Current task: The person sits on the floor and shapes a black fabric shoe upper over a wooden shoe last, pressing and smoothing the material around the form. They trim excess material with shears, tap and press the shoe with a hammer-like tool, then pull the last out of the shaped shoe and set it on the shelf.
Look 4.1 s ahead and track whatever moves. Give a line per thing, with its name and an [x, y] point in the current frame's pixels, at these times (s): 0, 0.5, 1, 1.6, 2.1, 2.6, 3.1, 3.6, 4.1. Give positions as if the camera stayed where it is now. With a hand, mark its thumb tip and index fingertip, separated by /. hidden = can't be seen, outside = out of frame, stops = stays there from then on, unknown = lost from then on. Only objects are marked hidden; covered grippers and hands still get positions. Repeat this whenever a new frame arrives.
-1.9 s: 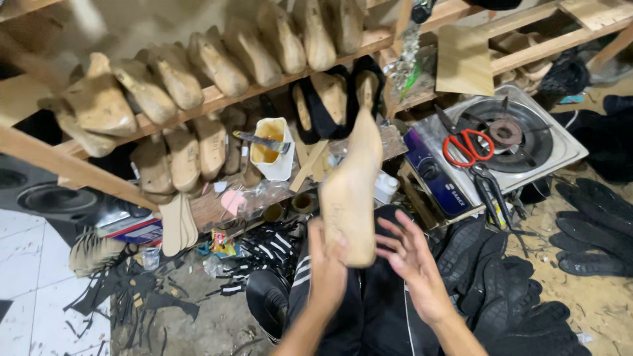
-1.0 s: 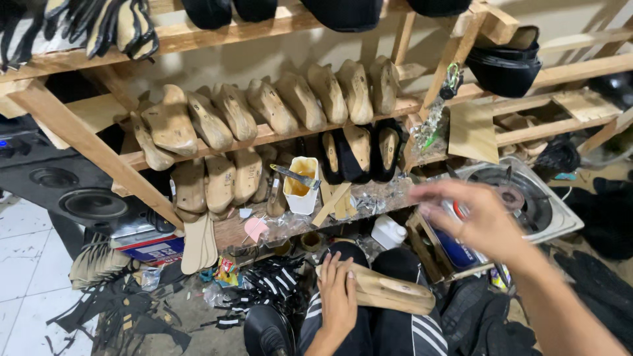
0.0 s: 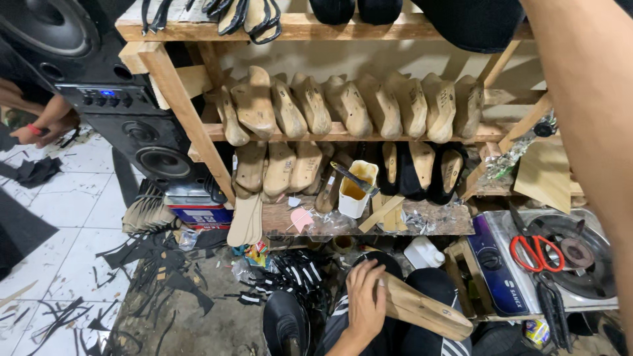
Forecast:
wooden shoe last: [415, 307] [405, 300] [395, 302] [392, 318] [404, 322] [405, 318] [405, 306] stops
beige insole with black edging: hidden hidden hidden hidden hidden hidden hidden [195, 1] [239, 41]
right hand: [456, 38]/[457, 34] [397, 280]/[391, 251] [411, 316]/[412, 290] outside [591, 23]/[590, 25] [577, 14]/[575, 17] [563, 17]/[559, 20] [565, 25]/[558, 28] [546, 93]/[544, 69]

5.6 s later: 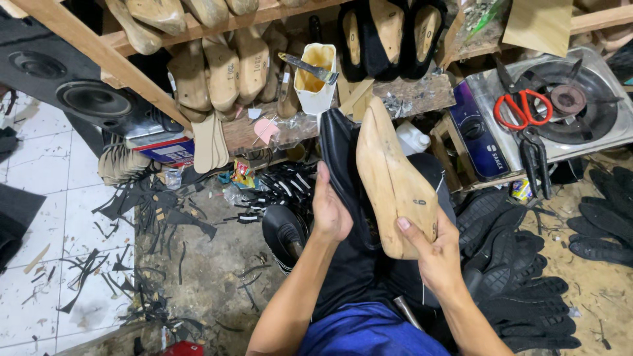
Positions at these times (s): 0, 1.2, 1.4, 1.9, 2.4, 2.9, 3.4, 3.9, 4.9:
wooden shoe last: [394, 183] [357, 162] [356, 161] [357, 162] [411, 156] [405, 180] [405, 185] stops
beige insole with black edging: [341, 173] hidden hidden hidden [400, 179] [402, 182] [405, 189] stops
left hand: [321, 166]/[350, 147] [324, 128]/[361, 123] [323, 126]/[363, 123] [323, 127]/[363, 125] [402, 181]/[431, 153] [425, 190]/[431, 148] [369, 203]/[357, 163] [368, 210]/[359, 171] [362, 207]/[356, 176]
right hand: [399, 223]/[407, 199] [389, 221]/[392, 198] [387, 222]/[393, 197] [388, 224]/[393, 198] [458, 204]/[481, 177] [415, 209]/[420, 183] [402, 210]/[399, 186] [402, 216]/[396, 191] [459, 188]/[475, 175]

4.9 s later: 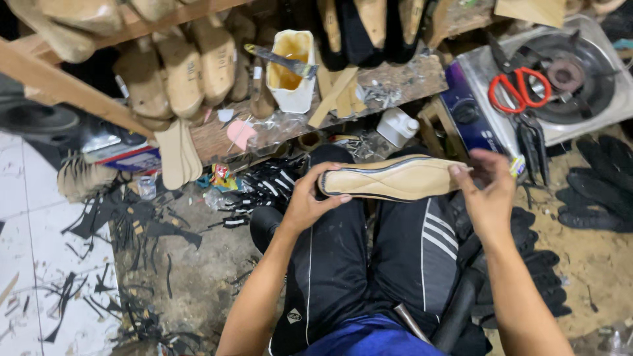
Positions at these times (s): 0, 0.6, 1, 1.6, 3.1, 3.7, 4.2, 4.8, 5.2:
wooden shoe last: [394, 174] [385, 174] [380, 174] [383, 174] [382, 185] [382, 186] [383, 180] [385, 169] [386, 167]
beige insole with black edging: [394, 181] [383, 182] [379, 182] [382, 180] [384, 192] [384, 193] [384, 186] [388, 171] [390, 170]
left hand: [348, 199]/[339, 167] [340, 200]/[332, 167] [340, 200]/[331, 167] [344, 199]/[334, 166] [337, 213]/[328, 181] [336, 216]/[328, 183] [340, 204]/[331, 172] [339, 189]/[332, 156] [339, 191]/[334, 155]
right hand: [449, 170]/[465, 154] [445, 177]/[449, 176] [443, 174]/[448, 174] [445, 173]/[450, 172] [414, 84]/[413, 77] [376, 91]/[378, 87] [364, 134]/[360, 129] [346, 185]/[345, 176] [340, 189]/[331, 177]

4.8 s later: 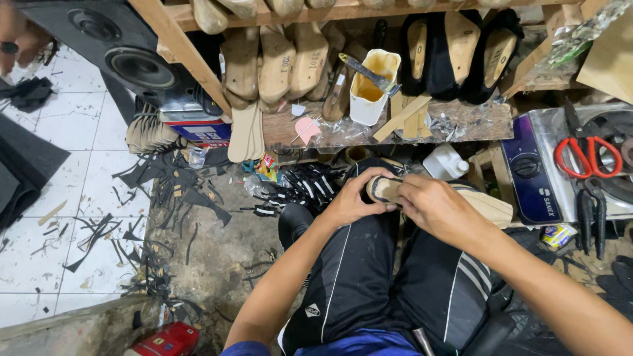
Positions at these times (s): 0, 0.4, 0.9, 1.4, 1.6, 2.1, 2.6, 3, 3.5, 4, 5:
black-handled cobbler's hammer: [424, 342] [424, 342] [424, 342] [424, 342] [424, 342] [424, 342] [424, 342] [424, 342] [435, 349] [442, 354] [439, 207]
right hand: [401, 206]/[402, 197] [394, 208]/[389, 194] [394, 206]/[391, 194] [396, 203]/[392, 194] [400, 193]/[398, 185] [395, 190]/[393, 184] [391, 191]/[390, 183] [396, 198]/[386, 186] [404, 207]/[406, 189] [484, 345]/[467, 326] [416, 226]/[422, 218]

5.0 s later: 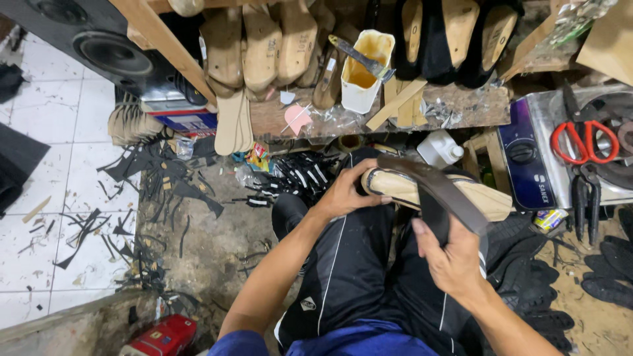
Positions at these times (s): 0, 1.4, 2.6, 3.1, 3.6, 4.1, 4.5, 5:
wooden shoe last: [435, 191] [434, 186] [412, 232] [375, 170] [374, 169] [388, 198] [402, 225] [400, 228]
beige insole with black edging: [435, 195] [436, 190] [399, 158] [387, 145] [376, 132] [365, 119] [395, 148] [395, 152]
black-handled cobbler's hammer: [435, 198] [429, 311] hidden [426, 335] stops
left hand: [385, 201]/[386, 165] [413, 189]/[440, 171] [409, 213]/[413, 158] [343, 117]/[370, 116] [342, 119]/[368, 118] [380, 168]/[386, 127] [359, 176]/[423, 153] [358, 183]/[421, 160]
right hand: [411, 216]/[418, 207] [468, 298]/[468, 301] [397, 283]/[444, 251] [391, 257]/[447, 178] [392, 251]/[440, 174] [379, 255]/[425, 208] [384, 262]/[438, 236] [383, 266]/[436, 238]

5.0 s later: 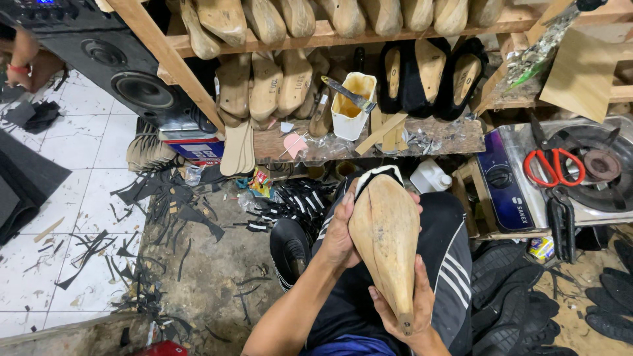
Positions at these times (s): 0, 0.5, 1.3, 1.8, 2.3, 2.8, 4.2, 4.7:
wooden shoe last: [386, 245] [385, 245] [386, 245] [390, 243] [392, 246] [363, 251] [374, 275] [372, 282]
beige insole with black edging: [376, 174] [375, 175] [377, 175] [384, 173] [385, 174] [353, 174] [377, 199] [375, 208]
red-handled scissors: [550, 159] [550, 159] [550, 159] [550, 159] [550, 159] [550, 159] [425, 267] [422, 271]
left hand: [343, 198]/[400, 182] [343, 198]/[400, 186] [344, 201]/[396, 181] [354, 195]/[397, 182] [395, 207]/[383, 188] [355, 198]/[352, 189] [379, 227]/[382, 205] [382, 240]/[386, 218]
right hand: [374, 288]/[422, 258] [373, 290]/[421, 260] [375, 292]/[420, 261] [377, 289]/[424, 261] [380, 290]/[424, 261] [490, 225]/[494, 205] [416, 269]/[428, 245] [410, 267]/[424, 256]

